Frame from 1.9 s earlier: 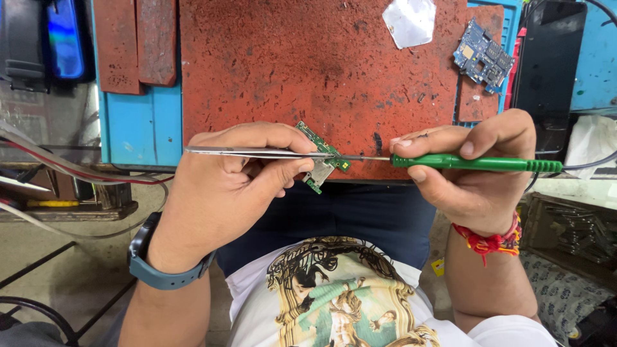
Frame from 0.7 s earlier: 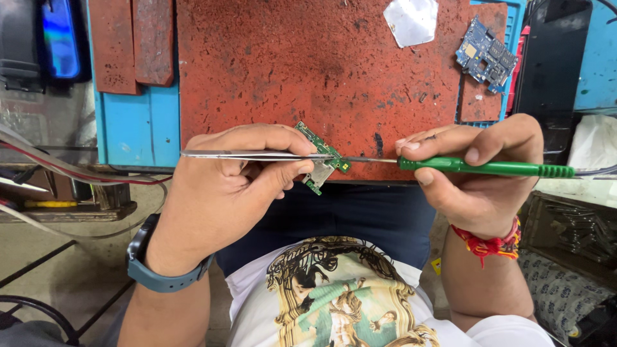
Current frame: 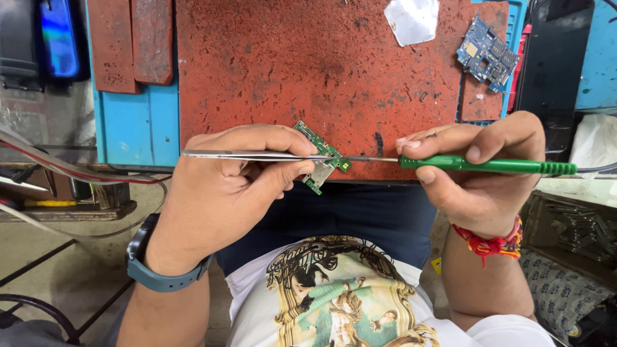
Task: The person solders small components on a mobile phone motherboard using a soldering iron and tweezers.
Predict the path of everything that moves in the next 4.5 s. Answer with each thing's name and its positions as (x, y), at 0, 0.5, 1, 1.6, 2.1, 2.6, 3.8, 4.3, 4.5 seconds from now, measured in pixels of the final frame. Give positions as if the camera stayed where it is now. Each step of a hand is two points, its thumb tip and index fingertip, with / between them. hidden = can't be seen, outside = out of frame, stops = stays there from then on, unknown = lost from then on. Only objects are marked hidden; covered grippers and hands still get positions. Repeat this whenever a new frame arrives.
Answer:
green-handled soldering iron: (459, 164) (459, 164) (455, 165) (453, 165) (455, 165) (453, 165) (453, 167) (460, 162) (482, 160)
metal tweezers: (258, 155) (256, 156) (257, 154) (256, 154) (256, 155) (257, 154) (257, 153) (256, 152) (240, 147)
left hand: (305, 165)/(306, 151) (301, 166)/(302, 150) (301, 165)/(302, 149) (302, 165)/(302, 149) (301, 164)/(302, 150) (301, 165)/(303, 151) (302, 165)/(304, 151) (300, 166)/(302, 151) (295, 175)/(296, 154)
right hand: (430, 165)/(482, 144) (433, 168)/(482, 143) (428, 170)/(473, 147) (425, 169)/(473, 146) (427, 168)/(475, 147) (426, 168)/(472, 147) (424, 172)/(470, 150) (429, 168)/(480, 149) (447, 165)/(495, 145)

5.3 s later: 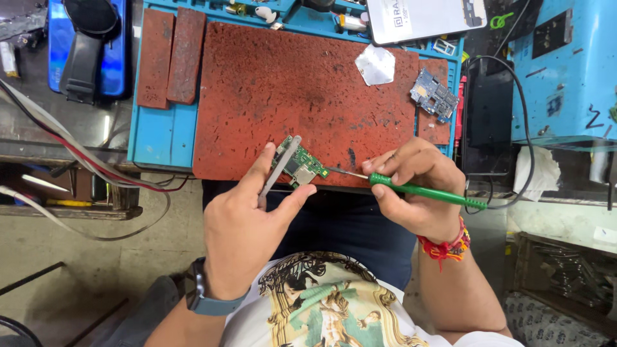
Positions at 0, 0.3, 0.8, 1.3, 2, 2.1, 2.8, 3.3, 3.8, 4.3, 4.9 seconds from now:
green-handled soldering iron: (411, 189) (404, 195) (402, 193) (399, 193) (398, 198) stops
metal tweezers: (279, 169) (279, 173) (281, 178) (279, 177) (288, 172) stops
left hand: (311, 192)/(267, 143) (311, 186)/(267, 149) (321, 203)/(261, 159) (307, 192)/(265, 153) (311, 187)/(273, 147) stops
right hand: (377, 183)/(399, 182) (371, 187)/(394, 186) (370, 186)/(392, 183) (365, 189)/(388, 184) stops

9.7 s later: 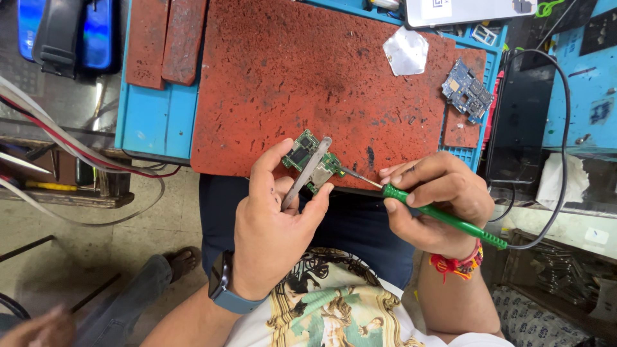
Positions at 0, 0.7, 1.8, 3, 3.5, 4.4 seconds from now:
green-handled soldering iron: (426, 210) (427, 210) (436, 187) (463, 188) (459, 191) (442, 204)
metal tweezers: (306, 173) (305, 174) (259, 162) (337, 151) (371, 97) (384, 106)
green phone motherboard: (313, 162) (313, 162) (294, 156) (325, 166) (326, 161) (335, 164)
left hand: (325, 190)/(285, 141) (325, 190)/(285, 143) (287, 187)/(243, 124) (327, 185)/(329, 123) (351, 141)/(351, 121) (345, 148)/(351, 124)
right hand: (387, 195)/(412, 199) (387, 195)/(414, 199) (404, 185)/(438, 179) (441, 186)/(452, 173) (422, 181)/(446, 178) (406, 201)/(429, 195)

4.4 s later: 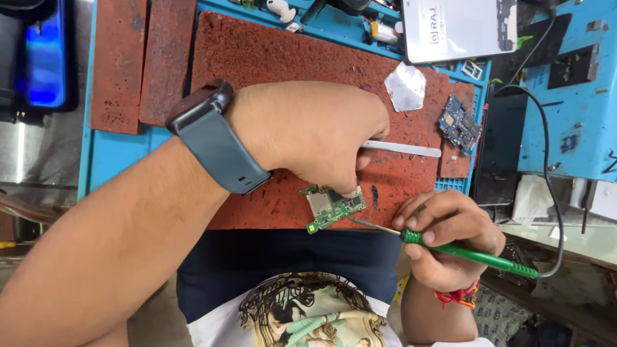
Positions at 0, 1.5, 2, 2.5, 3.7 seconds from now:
green-handled soldering iron: (445, 248) (449, 260) (403, 218) (492, 217) (457, 224)
metal tweezers: (384, 146) (379, 133) (369, 130) (393, 105) (390, 115)
green phone motherboard: (334, 205) (336, 197) (331, 197) (355, 197) (353, 203)
left hand: (345, 189)/(349, 162) (338, 173)/(340, 147) (342, 164)/(340, 146) (349, 165)/(349, 131) (338, 177)/(353, 131)
right hand: (409, 243)/(431, 236) (432, 277)/(447, 244) (330, 239)/(391, 222) (481, 234)/(499, 203) (428, 218)/(441, 211)

